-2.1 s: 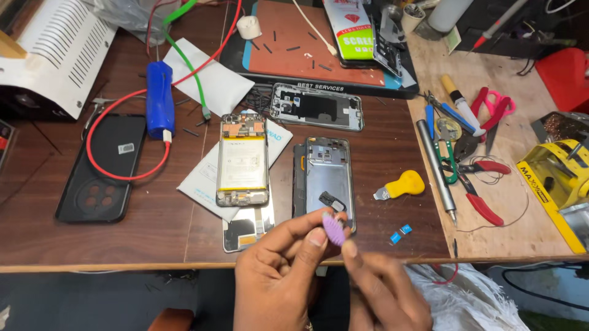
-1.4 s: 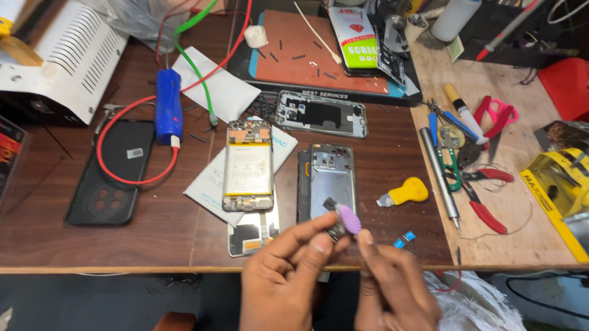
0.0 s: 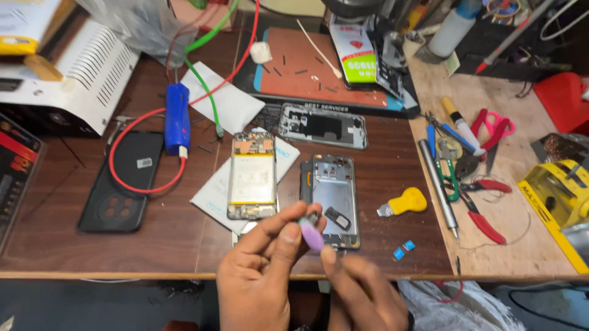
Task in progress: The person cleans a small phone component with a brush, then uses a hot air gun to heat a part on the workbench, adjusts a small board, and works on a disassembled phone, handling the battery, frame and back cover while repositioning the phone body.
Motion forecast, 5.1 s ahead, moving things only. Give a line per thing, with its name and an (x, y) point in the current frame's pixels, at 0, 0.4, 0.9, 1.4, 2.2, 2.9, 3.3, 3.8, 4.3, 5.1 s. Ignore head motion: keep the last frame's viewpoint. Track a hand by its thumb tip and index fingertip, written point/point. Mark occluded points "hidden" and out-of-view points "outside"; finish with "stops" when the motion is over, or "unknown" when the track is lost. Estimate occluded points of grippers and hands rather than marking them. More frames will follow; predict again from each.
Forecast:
purple and green toothbrush: (314, 239) (368, 227) (409, 222) (389, 272) (300, 303) (307, 295) (303, 316) (338, 297) (315, 315) (308, 323)
small charging port circuit board: (312, 219) (322, 217) (345, 238) (322, 277) (316, 285) (312, 277) (309, 304) (319, 311) (317, 310) (313, 309)
left hand: (297, 231)/(305, 208) (307, 222)/(318, 202) (338, 244)/(343, 213) (256, 219)/(349, 198) (241, 241)/(344, 216) (217, 255)/(321, 211) (191, 268)/(322, 227) (187, 278)/(317, 226) (176, 280)/(320, 231) (161, 310)/(313, 216)
right hand: (342, 276)/(334, 246) (368, 263)/(380, 245) (367, 246)/(370, 234) (401, 297)/(390, 253) outside/(320, 309) (338, 330)/(319, 304) outside/(320, 313) outside/(325, 328) outside/(335, 320) outside/(321, 317)

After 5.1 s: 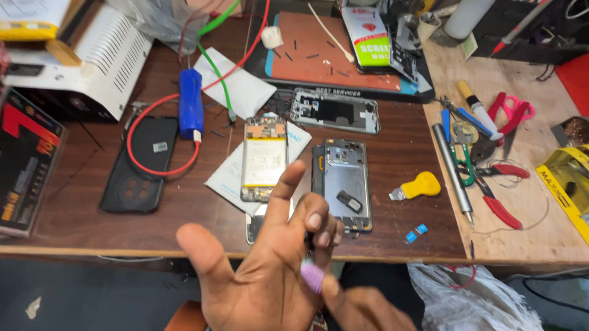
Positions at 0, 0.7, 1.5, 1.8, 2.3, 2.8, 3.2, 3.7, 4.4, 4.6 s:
purple and green toothbrush: (314, 278) (314, 264) (340, 257) (341, 253) (434, 251) (383, 263) (420, 235) (433, 235) (378, 222) (369, 225)
small charging port circuit board: (309, 248) (317, 237) (318, 247) (319, 246) (330, 266) (327, 276) (364, 244) (352, 235) (352, 238) (353, 232)
left hand: (168, 241)/(311, 167) (178, 241)/(315, 170) (337, 263)/(333, 178) (335, 267)/(334, 180) (336, 283)/(331, 185) (339, 286)/(333, 187) (367, 262)/(369, 232) (351, 247)/(354, 226) (350, 246)/(350, 228) (353, 246)/(355, 229)
right hand: (336, 290)/(326, 271) (343, 305)/(322, 279) (371, 292)/(355, 257) (364, 282)/(351, 253) (400, 271)/(414, 228) (355, 284)/(353, 262) (384, 257)/(380, 247) (435, 249)/(409, 218) (388, 255)/(388, 216) (390, 258)/(385, 219)

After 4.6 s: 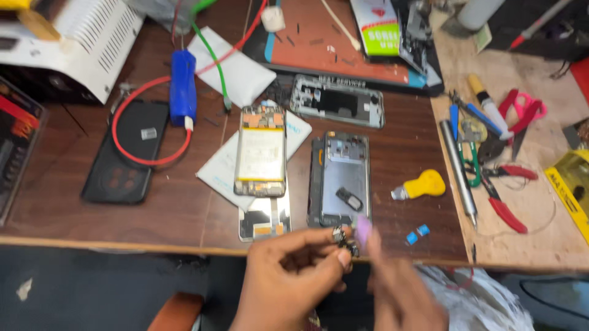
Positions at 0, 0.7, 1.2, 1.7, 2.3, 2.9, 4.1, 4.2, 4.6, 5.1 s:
purple and green toothbrush: (364, 232) (366, 224) (357, 233) (350, 218) (359, 230) (356, 242) (392, 243) (364, 260) (409, 206) (356, 270)
small charging port circuit board: (345, 240) (346, 248) (337, 239) (346, 242) (346, 245) (343, 246) (352, 253) (348, 241) (339, 224) (360, 245)
left hand: (345, 257)/(347, 236) (344, 267)/(347, 240) (335, 257)/(342, 242) (342, 256)/(347, 247) (341, 263)/(353, 246) (343, 263)/(355, 248) (340, 242)/(335, 241) (331, 233)/(334, 238) (330, 232)/(335, 206) (343, 249)/(364, 238)
right hand: (384, 267)/(381, 228) (378, 273)/(371, 233) (386, 283)/(369, 243) (388, 283)/(369, 238) (386, 278)/(367, 244) (379, 276)/(372, 249) (400, 280)/(404, 247) (385, 288)/(382, 252) (409, 251)/(416, 215) (379, 295)/(379, 276)

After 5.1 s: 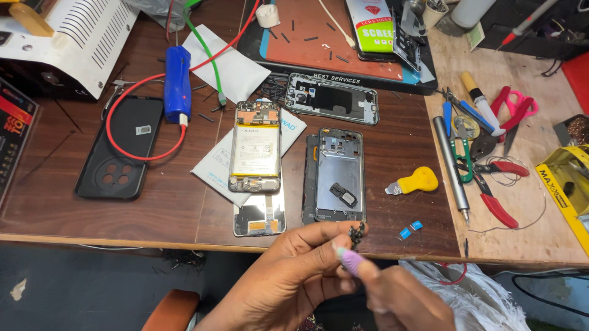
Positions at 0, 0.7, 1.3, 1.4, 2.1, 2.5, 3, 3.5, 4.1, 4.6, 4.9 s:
purple and green toothbrush: (352, 263) (358, 266) (351, 251) (348, 254) (363, 249) (347, 253) (345, 253) (349, 243) (347, 240) (346, 249) (357, 233)
small charging port circuit board: (356, 237) (350, 245) (348, 237) (348, 235) (348, 242) (350, 240) (350, 241) (351, 231) (346, 251) (351, 235) (345, 254)
left hand: (339, 241)/(361, 231) (337, 244)/(354, 236) (336, 233)/(351, 231) (335, 232)/(350, 229) (334, 238)/(352, 230) (333, 242)/(350, 241) (335, 242)/(350, 246) (334, 235)/(348, 235) (336, 238)/(348, 236) (334, 240)/(348, 239) (336, 236)/(348, 242)
right hand: (376, 288)/(375, 268) (379, 290)/(379, 268) (371, 283)/(365, 255) (370, 282)/(364, 254) (382, 286)/(379, 255) (373, 283)/(369, 252) (373, 281)/(365, 253) (368, 274)/(366, 252) (368, 271)/(363, 246) (370, 278)/(359, 249) (373, 270)/(368, 244)

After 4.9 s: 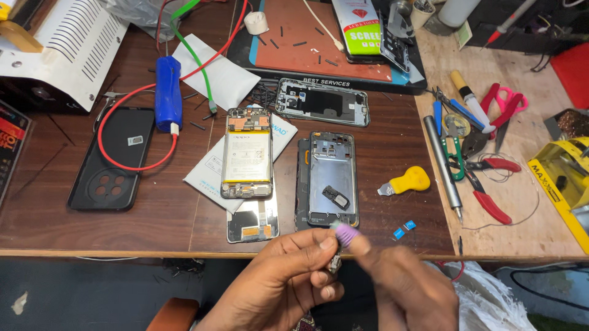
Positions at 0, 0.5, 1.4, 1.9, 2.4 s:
purple and green toothbrush: (347, 235) (343, 260) (343, 253) (338, 261) (341, 263)
small charging port circuit board: (336, 257) (337, 247) (335, 239) (337, 241) (340, 245)
right hand: (365, 273)/(358, 246) (367, 287)/(360, 261) (369, 277)/(361, 258) (363, 283)/(351, 256) (369, 286)/(355, 259)

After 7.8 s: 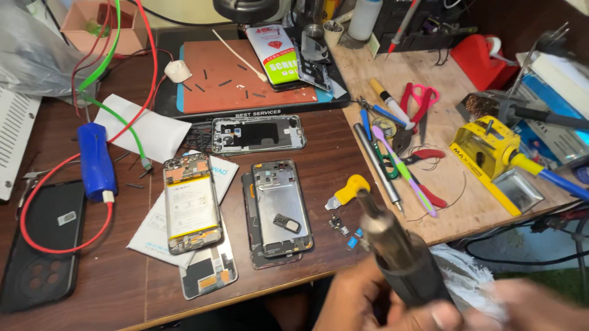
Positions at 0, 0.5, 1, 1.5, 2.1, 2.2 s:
black hot air gun: (410, 267) (413, 271) (465, 243) (432, 231) (403, 213) (406, 215)
left hand: (430, 309)/(420, 286) (413, 290)/(437, 266) outside/(428, 307) outside outside/(214, 304) outside/(219, 305)
right hand: (467, 307)/(501, 307) (411, 298)/(432, 278) (458, 253)/(459, 234) (394, 218)/(396, 214) (392, 202)/(395, 203) (393, 201)/(397, 205)

